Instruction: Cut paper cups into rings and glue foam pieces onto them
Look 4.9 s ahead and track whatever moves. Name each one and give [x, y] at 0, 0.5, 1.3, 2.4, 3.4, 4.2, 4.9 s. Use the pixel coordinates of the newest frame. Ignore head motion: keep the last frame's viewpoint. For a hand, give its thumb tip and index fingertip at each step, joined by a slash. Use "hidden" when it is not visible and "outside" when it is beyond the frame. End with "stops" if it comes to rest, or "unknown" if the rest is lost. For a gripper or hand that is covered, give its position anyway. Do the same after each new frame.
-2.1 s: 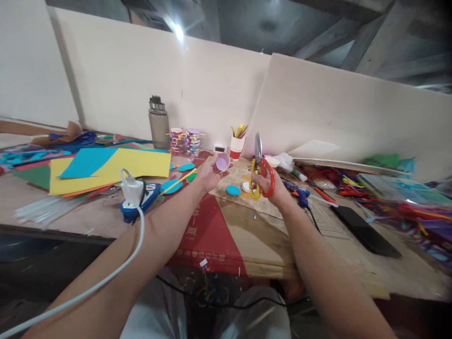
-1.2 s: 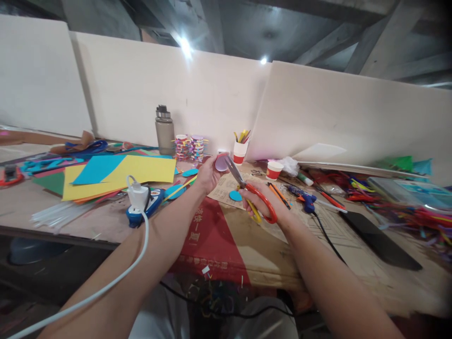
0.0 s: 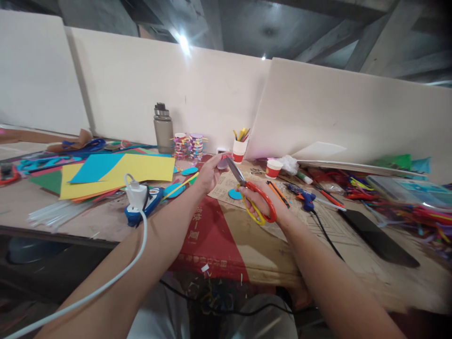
right hand: [237, 190]/[247, 201] [237, 190]/[246, 199] [237, 190]/[246, 198] [231, 193]/[242, 197] [236, 189]/[239, 194] [237, 189]/[239, 194] [245, 186]/[246, 188]

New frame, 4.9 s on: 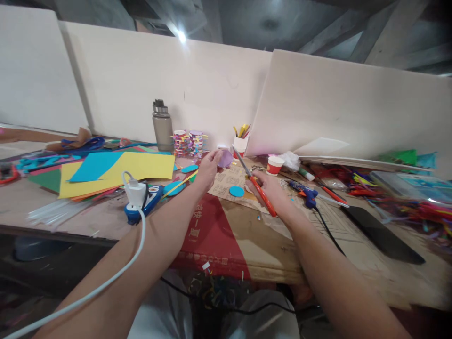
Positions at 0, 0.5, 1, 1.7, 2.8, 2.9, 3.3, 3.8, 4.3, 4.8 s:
left hand: [226, 150]/[227, 153] [229, 157]/[226, 155] stops
right hand: [245, 183]/[246, 184] [251, 184]/[249, 174] [252, 186]/[246, 178] [252, 185]/[247, 179] [253, 182]/[253, 171] [253, 182]/[252, 171] [255, 183]/[252, 173] [254, 183]/[253, 171] [255, 184]/[253, 174] [254, 185]/[251, 176]

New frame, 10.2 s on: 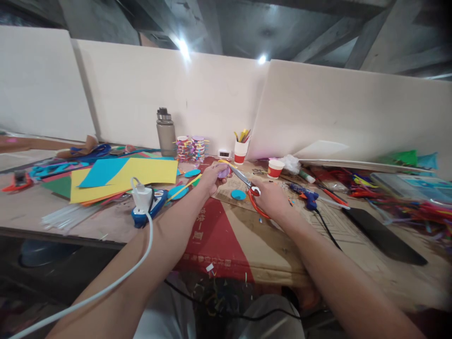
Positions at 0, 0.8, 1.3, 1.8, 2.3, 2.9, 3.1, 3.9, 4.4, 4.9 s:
red and yellow handled scissors: [249, 186] [251, 184] [251, 185] [251, 185] [252, 182] [264, 170] [259, 173] [261, 172] [259, 178] [251, 188]
purple paper cup bottom: [223, 171] [222, 169] [223, 172] [223, 172] [224, 171] [240, 181] [243, 185] [234, 170] [231, 168] [225, 161]
left hand: [228, 166]/[228, 166] [228, 165]/[227, 164] [229, 166]/[228, 166] [230, 166]/[228, 166] [231, 166]/[229, 163] [249, 176]/[245, 178] [254, 181]/[250, 184] [242, 169]/[239, 165] [236, 166]/[232, 162] [230, 159]/[227, 153]
right hand: [254, 191]/[251, 186] [253, 191]/[250, 181] [256, 190]/[251, 183] [258, 191]/[251, 184] [253, 189]/[250, 182] [253, 180]/[261, 164] [256, 181]/[255, 167] [251, 179]/[256, 165] [256, 183]/[254, 173] [242, 193]/[250, 201]

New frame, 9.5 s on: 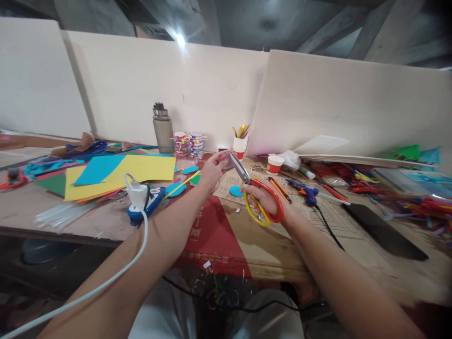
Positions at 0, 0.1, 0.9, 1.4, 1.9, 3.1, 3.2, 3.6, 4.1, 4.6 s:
red and yellow handled scissors: [250, 184] [250, 184] [265, 169] [264, 171] [267, 169] [252, 178] [252, 178] [252, 178] [260, 172] [270, 166]
purple paper cup bottom: [225, 161] [225, 160] [232, 168] [241, 178] [242, 180] [230, 168] [230, 168] [230, 167] [235, 169] [249, 174]
left hand: [232, 159]/[231, 153] [232, 159]/[231, 153] [239, 163]/[236, 164] [248, 179]/[247, 179] [251, 182]/[249, 178] [237, 165]/[237, 160] [237, 166]/[238, 160] [240, 165]/[239, 159] [238, 164]/[231, 159] [250, 176]/[245, 167]
right hand: [241, 188]/[247, 199] [242, 187]/[247, 199] [252, 177]/[257, 164] [248, 178]/[257, 166] [250, 175]/[258, 168] [253, 185]/[247, 174] [253, 185]/[248, 174] [254, 184]/[249, 173] [249, 175]/[252, 170] [253, 174]/[263, 165]

